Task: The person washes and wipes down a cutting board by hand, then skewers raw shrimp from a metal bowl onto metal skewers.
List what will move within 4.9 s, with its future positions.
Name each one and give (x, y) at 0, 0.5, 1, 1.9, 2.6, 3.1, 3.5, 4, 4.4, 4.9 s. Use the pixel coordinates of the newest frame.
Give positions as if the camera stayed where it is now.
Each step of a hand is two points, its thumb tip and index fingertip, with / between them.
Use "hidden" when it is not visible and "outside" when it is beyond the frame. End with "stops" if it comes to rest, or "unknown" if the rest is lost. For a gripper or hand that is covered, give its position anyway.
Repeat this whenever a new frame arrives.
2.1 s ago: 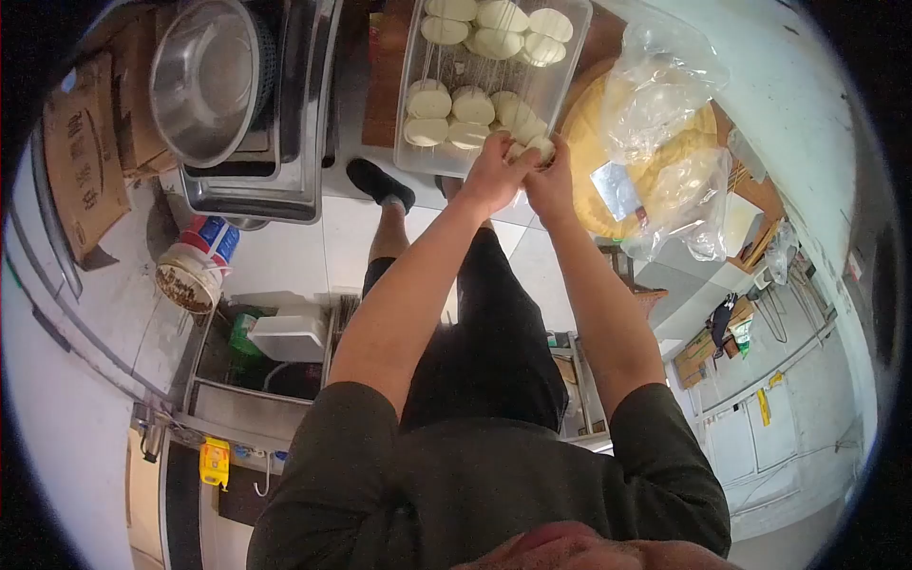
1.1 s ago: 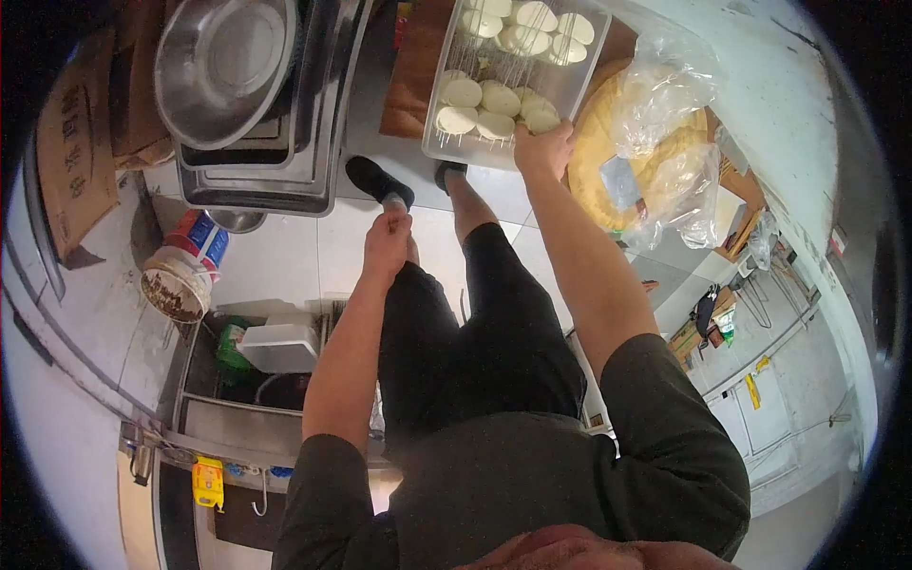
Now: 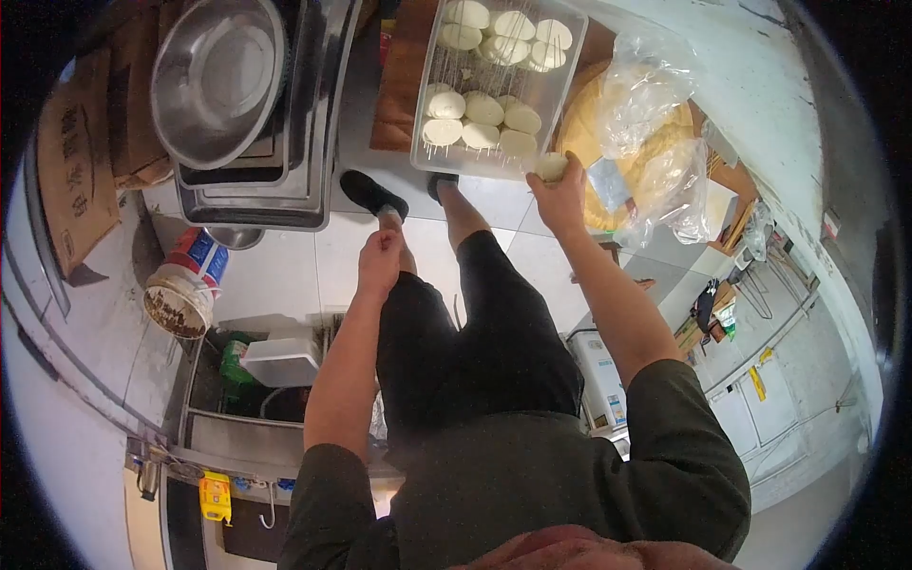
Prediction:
skewered pale round slices: (550, 167) (550, 153) (499, 103) hidden hidden hidden hidden hidden hidden hidden
left hand: (398, 237)/(394, 236) (399, 240)/(393, 238) (406, 243)/(401, 243) (361, 327)/(349, 309) (443, 393)/(435, 368) (509, 395)/(499, 362) (582, 425)/(578, 399) (667, 388)/(661, 370) (696, 330)/(692, 319) (690, 235)/(687, 223)
right hand: (532, 178)/(570, 154) (529, 161)/(566, 149) (479, 115)/(523, 100) (528, 257)/(539, 246) (480, 417)/(472, 400) (529, 436)/(522, 424) (538, 410)/(532, 405) (589, 400)/(586, 394) (654, 340)/(648, 339) (666, 312)/(661, 311)

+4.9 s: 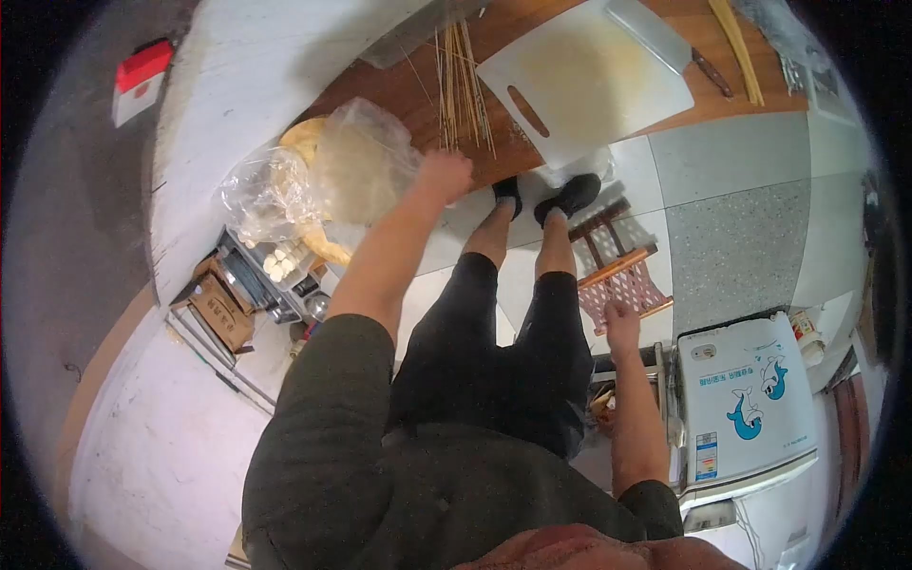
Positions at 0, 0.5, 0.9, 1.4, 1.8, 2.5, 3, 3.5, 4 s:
cleaver with dark handle: (660, 40) (660, 40) (660, 40) (660, 40) (660, 40) (675, 53) (659, 42) (671, 73) (731, 150)
bunch of bamboo skewers: (460, 85) (458, 65) (452, 73) (450, 73) (438, 63) (430, 72) stops
clear plastic bag with handles: (362, 161) (362, 161) (362, 161) (362, 161) (362, 161) (362, 161) (362, 161) (365, 171) (376, 109)
left hand: (470, 181)/(460, 169) (471, 102)/(424, 95) (469, 107)/(420, 97) (461, 102)/(438, 96) (438, 93)/(415, 93) (485, 147)/(472, 131) (503, 189)/(496, 174) (363, 206)/(353, 210) (323, 84)/(343, 97)
right hand: (608, 306)/(605, 304) (562, 225)/(566, 226) (540, 120)/(551, 108) (511, 97)/(515, 94) (489, 173)/(494, 170) (706, 81)/(714, 60) (699, 91)/(714, 85) (696, 127)/(710, 132) (718, 222)/(720, 234)

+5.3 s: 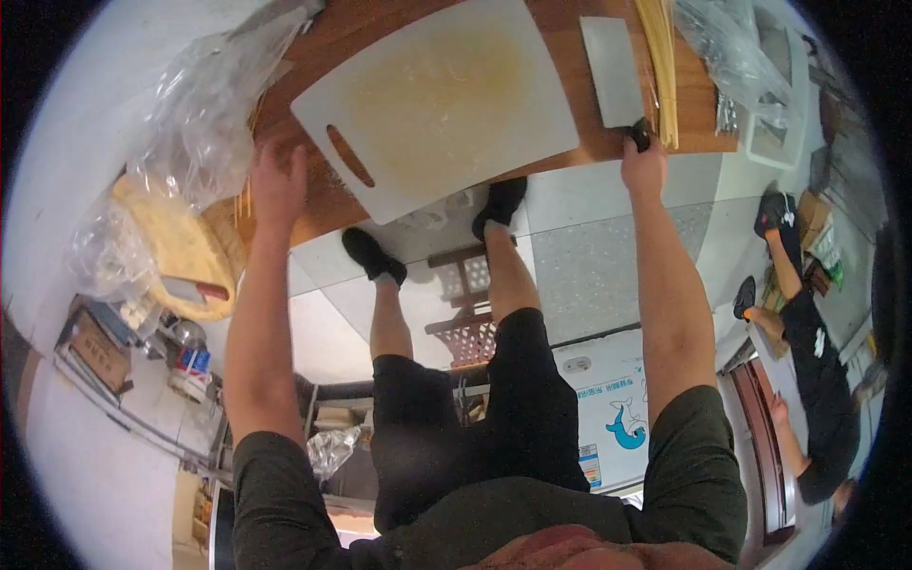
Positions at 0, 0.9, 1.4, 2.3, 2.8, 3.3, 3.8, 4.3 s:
white plastic cutting board: (439, 108) (436, 96) (464, 137) (414, 280) (405, 260) (404, 244) (387, 244) (370, 242)
left hand: (295, 150)/(279, 138) (368, 166)/(364, 175) (353, 198)/(372, 199) (334, 335)/(353, 328) (343, 326)/(357, 294) (344, 305)/(357, 273) (328, 292)/(343, 259) (313, 294)/(329, 266)
right hand: (628, 137)/(643, 138) (552, 115)/(569, 119) (597, 113)/(599, 126) (503, 269)/(507, 277) (479, 267)/(473, 273) (521, 147)/(539, 119) (352, 241)/(326, 196) (313, 243)/(279, 211)

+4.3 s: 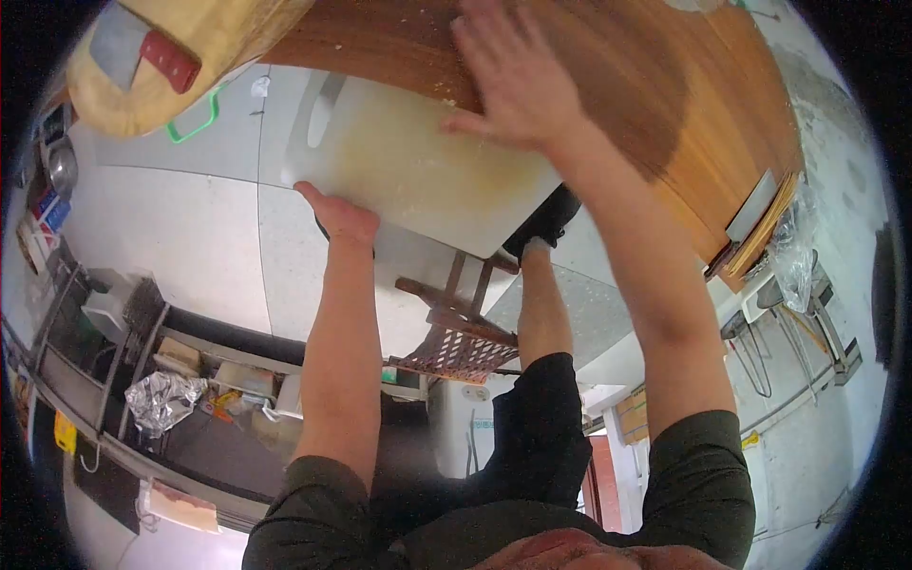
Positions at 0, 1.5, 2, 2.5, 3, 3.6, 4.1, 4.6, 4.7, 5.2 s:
white plastic cutting board: (420, 164) (392, 188) (222, 336) (75, 437) (35, 401) hidden (24, 316) (25, 313) (18, 323) hidden
left hand: (296, 182)/(335, 157) (289, 240)/(325, 209) (212, 389)/(219, 354) (123, 468)/(107, 442) (75, 451)/(66, 425) (42, 404)/(35, 383) (21, 363)/(27, 344) (18, 339)/(18, 332) (19, 332)/(20, 325) unknown
right hand: (448, 107)/(461, 20) (496, 242)/(511, 187) (237, 452)/(252, 453) unknown

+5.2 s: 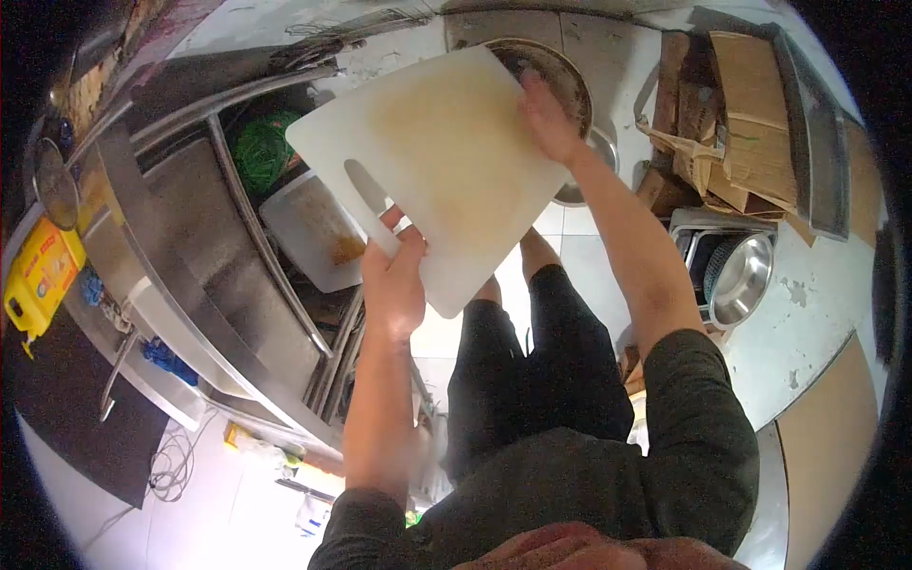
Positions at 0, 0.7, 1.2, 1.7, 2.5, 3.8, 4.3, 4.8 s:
white plastic cutting board: (439, 168) (429, 171) (433, 176) (398, 171) (398, 189) (350, 249) (291, 337) outside
left hand: (417, 231)/(415, 206) (428, 257)/(422, 218) (432, 276)/(428, 241) (386, 276)/(381, 246) (383, 273)/(386, 255) (364, 320)/(362, 292) (321, 441)/(342, 400) (475, 450)/(374, 293)
right hand: (519, 103)/(526, 76) (426, 186)/(428, 118) (420, 144)/(422, 86) (419, 229)/(415, 156) (471, 75)/(490, 26) (562, 117)/(583, 108) (466, 389)/(415, 376) unknown

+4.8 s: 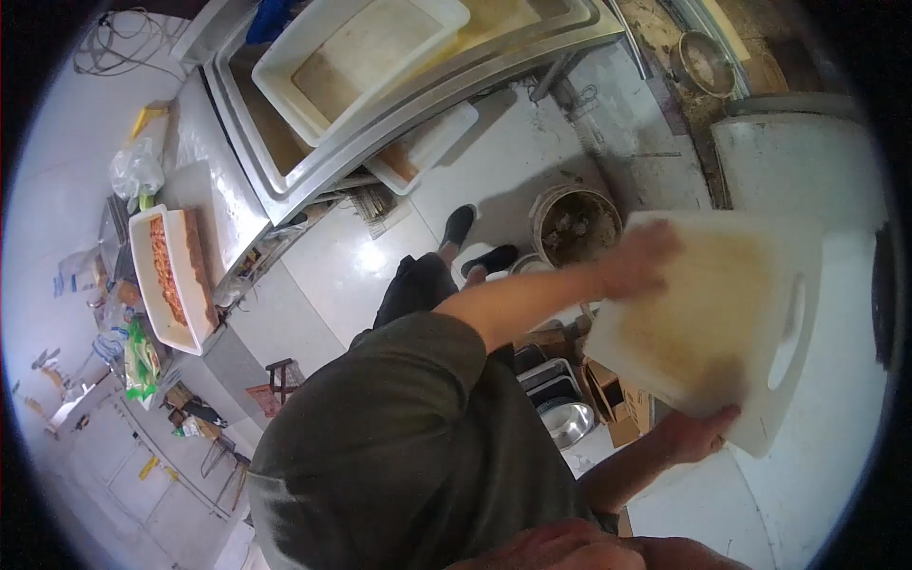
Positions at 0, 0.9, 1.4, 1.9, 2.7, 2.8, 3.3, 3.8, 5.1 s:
white plastic cutting board: (705, 321) (653, 274) (636, 309) (569, 345) (286, 350) (250, 327) (254, 298) (238, 404) (365, 527)
left hand: (664, 283)/(673, 250) (617, 320)/(633, 310) (594, 334)/(614, 299) (529, 375)/(554, 334) (280, 356)/(280, 321) (248, 338)/(251, 324) (265, 343)/(259, 303) (254, 417)/(249, 403) (373, 534)/(374, 532)
right hand: (735, 407)/(739, 390) (586, 383)/(615, 325) (701, 253)/(696, 242) (683, 316)/(694, 300) (536, 256)/(526, 233) (544, 224)/(537, 211) (299, 302)/(266, 260) (415, 218)/(422, 222) (231, 429)/(233, 429)

